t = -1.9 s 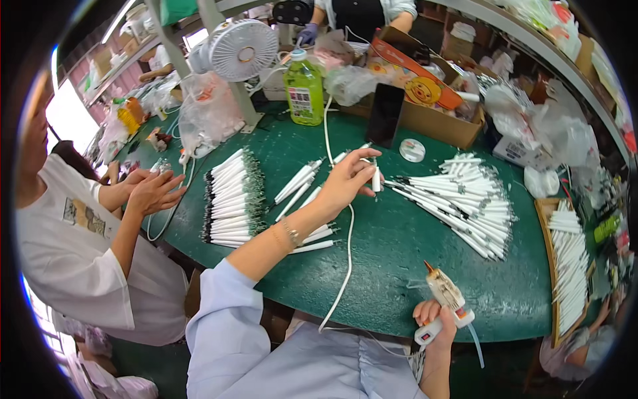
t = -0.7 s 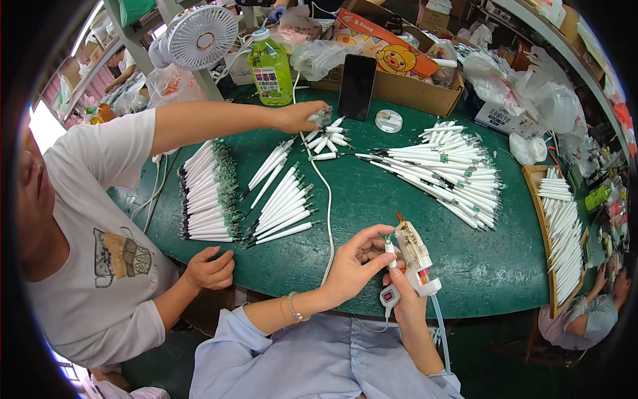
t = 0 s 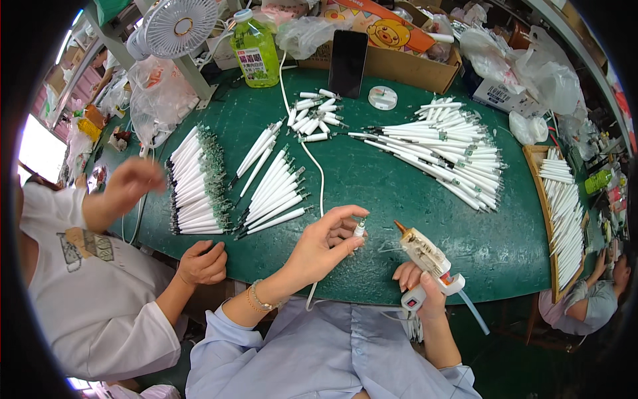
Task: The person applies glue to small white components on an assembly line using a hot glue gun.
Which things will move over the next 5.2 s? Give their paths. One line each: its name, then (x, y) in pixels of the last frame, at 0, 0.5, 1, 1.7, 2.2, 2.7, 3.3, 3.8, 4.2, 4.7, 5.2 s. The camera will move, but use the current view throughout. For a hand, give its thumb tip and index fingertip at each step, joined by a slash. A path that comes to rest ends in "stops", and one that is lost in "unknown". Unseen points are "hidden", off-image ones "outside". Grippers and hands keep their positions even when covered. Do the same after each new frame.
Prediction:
white hot glue gun: (428, 256) (406, 270) (405, 269) (410, 265) (458, 252) (457, 253) (423, 268) (404, 274) stops
short white tube component: (359, 231) (355, 246) (353, 246) (358, 242) (366, 214) stops
short white tube component: (316, 138) (316, 138) (316, 138) (316, 138) (328, 148) (342, 159) (350, 243) (352, 248) stops
left hand: (359, 242)/(363, 211) (356, 256)/(364, 234) (355, 257)/(363, 234) (360, 254)/(368, 230) (337, 153)/(340, 140) (341, 167)/(335, 154) (355, 246)/(355, 217) (354, 264)/(362, 232) (354, 266)/(359, 236) stops
right hand: (424, 275)/(411, 284) (404, 287)/(396, 289) (402, 285)/(398, 293) (401, 280)/(398, 287) (454, 265)/(439, 282) (452, 267)/(438, 283) (423, 288)/(411, 300) (402, 293)/(390, 287) (400, 293)/(386, 278) (396, 295)/(387, 281) (399, 291)/(395, 298)

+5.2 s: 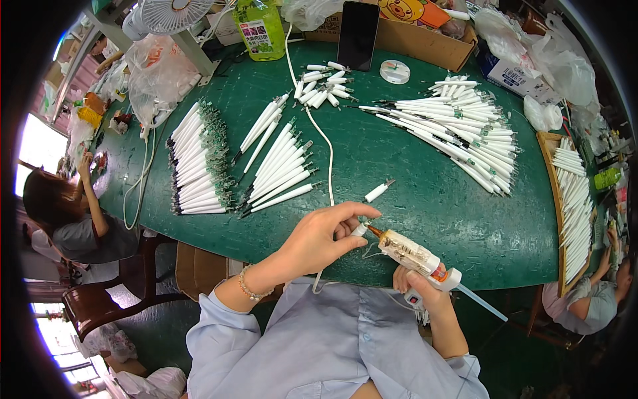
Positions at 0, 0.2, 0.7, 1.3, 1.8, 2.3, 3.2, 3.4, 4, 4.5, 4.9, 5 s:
white hot glue gun: (414, 256) (411, 254) (409, 230) (455, 228) (468, 233) (467, 234) (419, 254) (417, 254) (415, 254) (415, 254) (408, 253) (426, 248)
short white tube component: (359, 229) (360, 218) (382, 225) (375, 175) (366, 184) stops
short white tube component: hidden hidden hidden hidden hidden (334, 84) (365, 224) (364, 226) (361, 229) (361, 228) (360, 231) (361, 201)
left hand: (361, 244)/(371, 216) (363, 240)/(369, 205) (386, 237)/(371, 196) (380, 188)/(375, 147) (327, 99)/(321, 91) (329, 98)/(325, 79) (360, 237)/(372, 203) (361, 239)/(373, 205) (359, 241)/(374, 211) (358, 240)/(373, 210) (356, 240)/(374, 210) (358, 217)/(374, 184)
right hand: (410, 274)/(405, 282) (399, 275)/(395, 268) (389, 251)/(386, 244) (444, 241)/(432, 222) (455, 246)/(443, 236) (451, 246)/(441, 238) (414, 273)/(404, 271) (411, 274)/(403, 272) (408, 274)/(401, 271) (409, 272)/(401, 268) (403, 275)/(400, 275) (417, 267)/(411, 270)

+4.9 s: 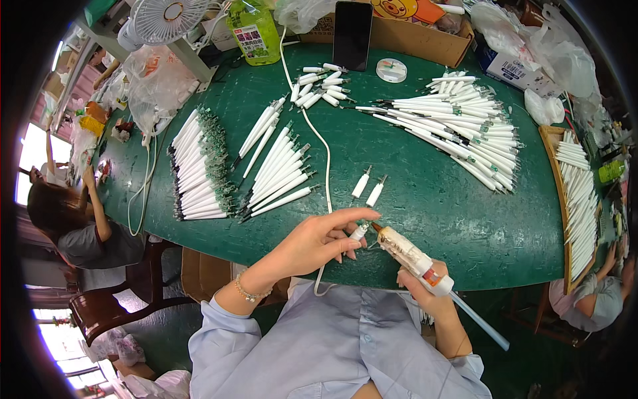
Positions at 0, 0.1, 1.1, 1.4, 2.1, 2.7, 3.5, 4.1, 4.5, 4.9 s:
white hot glue gun: (409, 254) (427, 249) (444, 245) (439, 245) (417, 252) (415, 252) (429, 242) (438, 242) (439, 244) (422, 249)
short white tube component: (358, 233) (358, 203) (361, 177) stops
short white tube component: hidden hidden (310, 87) (343, 174) (361, 226) (359, 226) (353, 173) stops
short white tube component: hidden hidden hidden hidden hidden hidden hidden hidden (331, 118) (364, 217)
left hand: (355, 242)/(372, 211) (356, 219)/(372, 186) (306, 93)/(302, 79) (341, 179)/(354, 150) (365, 237)/(379, 210) (362, 236)/(376, 210) (355, 189)/(361, 158) (308, 98)/(306, 89) (326, 129)/(340, 98) (364, 229)/(377, 199)
right hand: (404, 276)/(402, 276) (417, 268)/(412, 271) (442, 263)/(429, 279) (439, 267)/(427, 280) (409, 275)/(400, 262) (409, 271)/(401, 266) (418, 264)/(411, 265) (432, 262)/(422, 276) (435, 265)/(424, 278) (421, 270)/(409, 279)

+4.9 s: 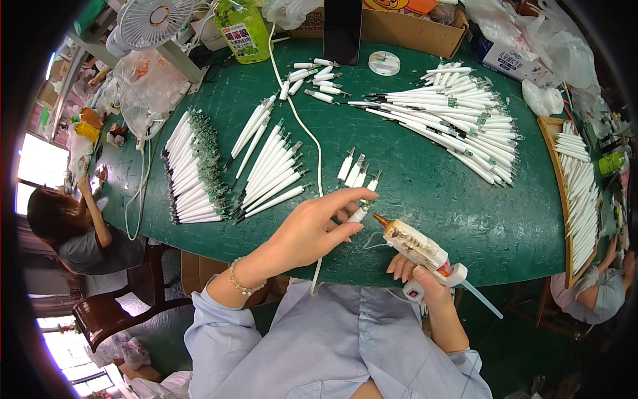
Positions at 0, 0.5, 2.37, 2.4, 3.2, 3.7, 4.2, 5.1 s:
white hot glue gun: (419, 246) (414, 248) (436, 242) (434, 242) (420, 250) (412, 248) (412, 249) (430, 244)
short white tube component: (358, 215) (357, 221) (342, 156) stops
short white tube component: (322, 97) (322, 97) (319, 146) (318, 159) (359, 217) (356, 223) (354, 223) (335, 134)
left hand: (358, 228)/(370, 196) (358, 231)/(372, 202) (327, 152)/(322, 137) (330, 172)/(326, 155) (364, 231)/(374, 197) (360, 236)/(376, 204) (357, 235)/(373, 203) (338, 142)/(349, 115)
right hand: (418, 269)/(407, 277) (409, 267)/(401, 267) (431, 265)/(419, 279) (432, 265)/(419, 279) (418, 271)/(408, 281) (406, 268)/(398, 268) (406, 268)/(402, 275) (418, 267)/(411, 266)

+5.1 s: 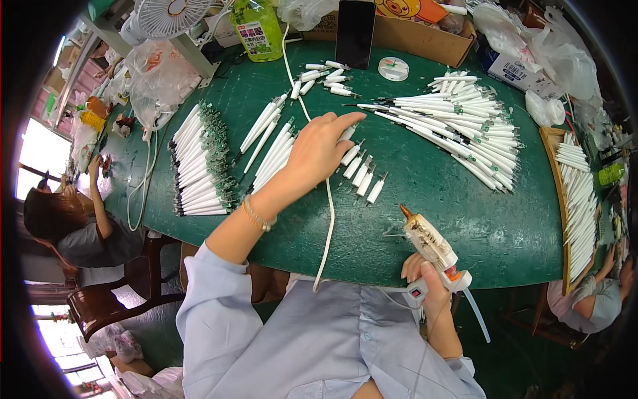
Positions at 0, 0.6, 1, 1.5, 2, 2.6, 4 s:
white hot glue gun: (433, 244) (434, 245) (446, 245) (435, 247) (418, 253) (417, 251) (424, 231)
short white tube component: (346, 134) (347, 150) stops
short white tube component: (341, 92) (346, 109) (350, 123) (358, 205) (365, 225) (362, 224) (389, 223)
left hand: (348, 142)/(359, 117) (341, 91)/(343, 85) (354, 134)/(363, 107) (361, 222)/(368, 181) (370, 238)/(383, 207) (368, 235)/(382, 207) (396, 237)/(387, 196)
right hand: (421, 267)/(414, 265) (423, 267)/(416, 274) (439, 263)/(428, 278) (433, 265)/(421, 279) (413, 272)/(405, 273) (409, 271)/(400, 266) (407, 251)/(397, 239)

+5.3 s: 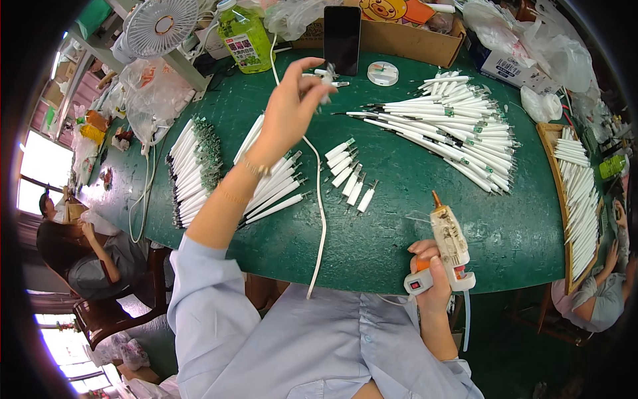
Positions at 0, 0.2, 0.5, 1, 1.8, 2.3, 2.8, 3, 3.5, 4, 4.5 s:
white hot glue gun: (451, 240) (429, 246) (405, 254) (402, 256) (404, 256) (428, 247) (429, 247) (429, 248) (437, 224) (458, 227) (465, 230)
short white tube component: (326, 85) (335, 178) (346, 227) (347, 231) (346, 230) (324, 136) (329, 148) stops
short white tube component: (281, 103) (281, 103) (281, 103) (281, 103) (281, 103) (281, 103) (320, 150) (338, 173) (381, 231) (394, 256) (383, 236)
left hand: (317, 83)/(318, 66) (333, 181)/(343, 153) (349, 241)/(355, 208) (349, 242)/(358, 214) (349, 241)/(357, 212) (329, 145)/(336, 123) (291, 100)/(279, 94) (289, 91)/(277, 90) (355, 162)/(355, 127) (387, 265)/(396, 241) (370, 238)/(383, 225)
right hand: (434, 261)/(425, 256) (417, 271)/(408, 271) (399, 276)/(391, 275) (396, 276)/(387, 265) (395, 276)/(388, 263) (420, 266)/(412, 280) (423, 266)/(414, 280) (424, 268)/(414, 281) (425, 242)/(412, 248) (443, 241)/(432, 242) (451, 242)/(439, 244)

